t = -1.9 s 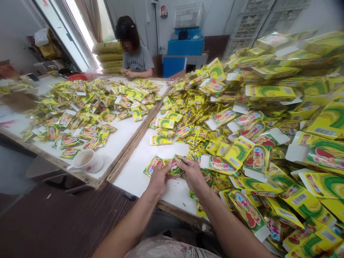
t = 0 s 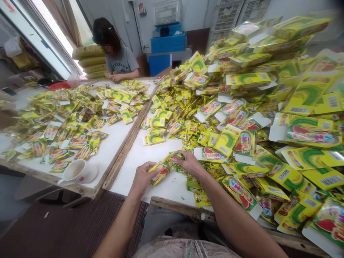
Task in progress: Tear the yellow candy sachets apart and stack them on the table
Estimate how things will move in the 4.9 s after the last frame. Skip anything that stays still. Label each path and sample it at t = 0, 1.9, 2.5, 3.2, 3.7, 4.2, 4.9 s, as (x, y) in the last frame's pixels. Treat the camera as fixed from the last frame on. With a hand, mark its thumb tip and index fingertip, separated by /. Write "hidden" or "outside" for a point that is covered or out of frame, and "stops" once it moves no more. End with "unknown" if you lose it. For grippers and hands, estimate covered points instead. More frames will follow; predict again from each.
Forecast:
yellow watermelon candy box: (160, 172) (108, 125) (109, 129) stops
yellow watermelon candy box: (228, 140) (226, 136) (158, 164) (157, 165) (155, 165) (149, 167) (153, 167)
green candy sachet: hidden (175, 157) (175, 157) (171, 155) (164, 154) (158, 154) (160, 155)
yellow candy sachet: hidden hidden hidden hidden hidden (168, 144) (164, 154)
left hand: (161, 169)/(159, 167) (123, 125)/(107, 122) (158, 161)/(154, 157) (159, 159)/(160, 157) (156, 157)/(156, 156) (151, 159)/(150, 157) (156, 161)/(155, 157)
right hand: (171, 160)/(169, 157) (211, 143)/(220, 133) (174, 155)/(170, 149) (169, 154)/(178, 156) (179, 142)/(177, 135) (167, 142)/(168, 144) (162, 154)/(163, 156)

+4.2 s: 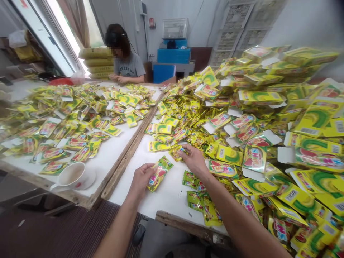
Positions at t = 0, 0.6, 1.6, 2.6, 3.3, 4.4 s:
yellow watermelon candy box: (157, 177) (162, 177) (158, 183) (163, 162) (171, 165) (170, 181)
yellow candy sachet: (177, 153) (174, 164) hidden hidden hidden hidden
yellow candy sachet: hidden hidden (187, 155) (190, 158) (178, 171) (185, 172)
left hand: (159, 168)/(156, 166) (165, 171)/(162, 165) (163, 173)/(163, 168) (165, 165)/(159, 161) (173, 163)/(170, 155) (175, 178)/(174, 174)
right hand: (176, 151)/(176, 153) (172, 164)/(172, 166) (165, 172)/(164, 159) (187, 158)/(184, 154) (179, 169)/(172, 161) (182, 174)/(180, 168)

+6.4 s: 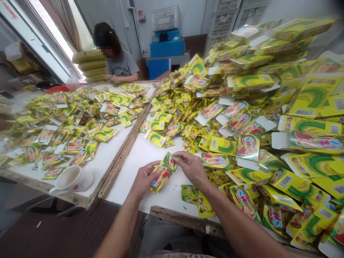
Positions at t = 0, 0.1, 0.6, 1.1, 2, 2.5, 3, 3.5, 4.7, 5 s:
yellow watermelon candy box: (161, 178) (159, 180) (160, 176) (162, 175) (161, 174) (163, 171) (109, 131) hidden hidden hidden
yellow watermelon candy box: (216, 161) (216, 161) (216, 161) (216, 161) (216, 161) (216, 161) (204, 160) (163, 174) (166, 173) (164, 179)
green candy sachet: hidden hidden hidden hidden hidden hidden hidden hidden (178, 159) (174, 166)
left hand: (162, 170)/(163, 162) (161, 171)/(163, 163) (164, 171)/(164, 162) (165, 171)/(165, 161) (164, 165)/(163, 158) (170, 172)/(169, 165) (118, 128)/(103, 120) (171, 168)/(165, 160) (166, 166)/(164, 160) (166, 169)/(163, 165)
right hand: (174, 158)/(172, 157) (171, 161)/(172, 158) (170, 163)/(168, 163) (170, 163)/(170, 162) (167, 165)/(167, 162) (168, 165)/(168, 160) (212, 163)/(201, 157) (187, 163)/(185, 150) (182, 156)/(182, 150) (182, 159)/(179, 151)

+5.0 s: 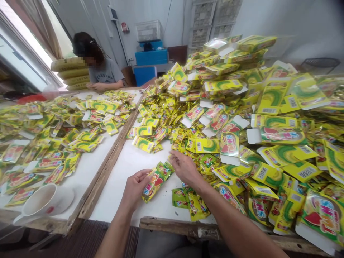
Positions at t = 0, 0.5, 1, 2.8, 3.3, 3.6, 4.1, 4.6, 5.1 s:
yellow watermelon candy box: (230, 199) (230, 199) (230, 199) (230, 198) (193, 176) (154, 175) (137, 175) (143, 197) (148, 190)
green candy sachet: (163, 171) (156, 169) (163, 173) hidden hidden hidden hidden hidden hidden
yellow candy sachet: hidden hidden hidden hidden hidden hidden (177, 164) (169, 167) (167, 173)
left hand: (154, 175)/(153, 171) (149, 174)/(148, 170) (154, 176)/(154, 172) (141, 162)/(137, 156) (170, 185)/(162, 166) (153, 177)/(148, 167) (141, 179)/(128, 165) (143, 194)/(141, 182) (149, 188)/(148, 182)
right hand: (171, 162)/(168, 155) (174, 152)/(171, 151) (166, 167)/(167, 170) (211, 183)/(219, 178) (189, 177)/(192, 157) (175, 166)/(168, 154) (176, 167)/(176, 160) (169, 165)/(171, 167) (167, 167)/(166, 170)

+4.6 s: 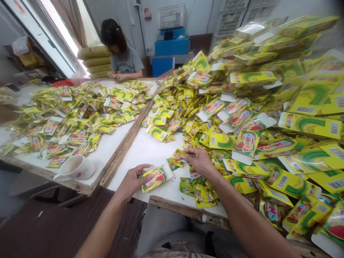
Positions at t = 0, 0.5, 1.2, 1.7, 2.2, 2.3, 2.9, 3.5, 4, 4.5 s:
yellow watermelon candy box: (154, 178) (159, 173) (160, 177) (159, 177) (148, 173) (148, 173) (160, 171) (162, 172) (164, 167) (163, 166)
yellow candy sachet: (180, 156) (177, 161) (176, 168) (174, 168) (160, 159) (160, 160) (169, 159) hidden hidden hidden
green candy sachet: (174, 164) hidden hidden hidden (173, 163) (175, 164) (174, 156) (172, 158) hidden hidden
left hand: (154, 175)/(152, 166) (160, 170)/(158, 167) (160, 173)/(160, 169) (158, 172)/(158, 168) (148, 169)/(147, 164) (149, 169)/(147, 164) (160, 168)/(159, 161) (165, 168)/(163, 159) (166, 164)/(165, 157) (166, 160)/(164, 154)
right hand: (180, 154)/(182, 156) (178, 156)/(176, 158) (177, 165)/(174, 168) (172, 165)/(171, 168) (174, 165)/(170, 154) (175, 167)/(173, 158) (174, 156)/(181, 157) (174, 159)/(179, 162) (174, 159)/(171, 161) (172, 160)/(173, 155)

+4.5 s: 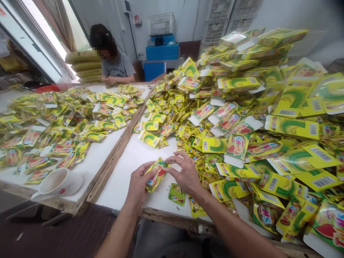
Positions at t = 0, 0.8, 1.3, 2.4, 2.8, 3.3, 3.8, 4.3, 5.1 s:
yellow watermelon candy box: (156, 176) (97, 138) hidden hidden hidden hidden hidden hidden hidden
yellow watermelon candy box: (214, 145) (208, 144) (160, 163) (159, 179) (156, 179) (155, 172) (153, 177) (153, 176) (158, 178)
green candy sachet: hidden hidden hidden (173, 167) (168, 167) (163, 159) (164, 163) (162, 162) hidden
yellow candy sachet: hidden hidden hidden hidden hidden hidden (179, 149) (184, 151) (172, 168)
left hand: (159, 169)/(157, 162) (121, 136)/(111, 131) (162, 161)/(161, 158) (161, 173)/(160, 168) (158, 173)/(156, 169) (155, 166)/(153, 163) (156, 168)/(155, 166) (155, 169)/(153, 165) (159, 172)/(160, 167)
right hand: (166, 168)/(166, 163) (210, 147)/(202, 140) (173, 155)/(172, 148) (175, 163)/(171, 164) (177, 166)/(178, 163) (189, 151)/(187, 151) (180, 152)/(177, 147) (184, 148)/(183, 151) (170, 163)/(169, 167)

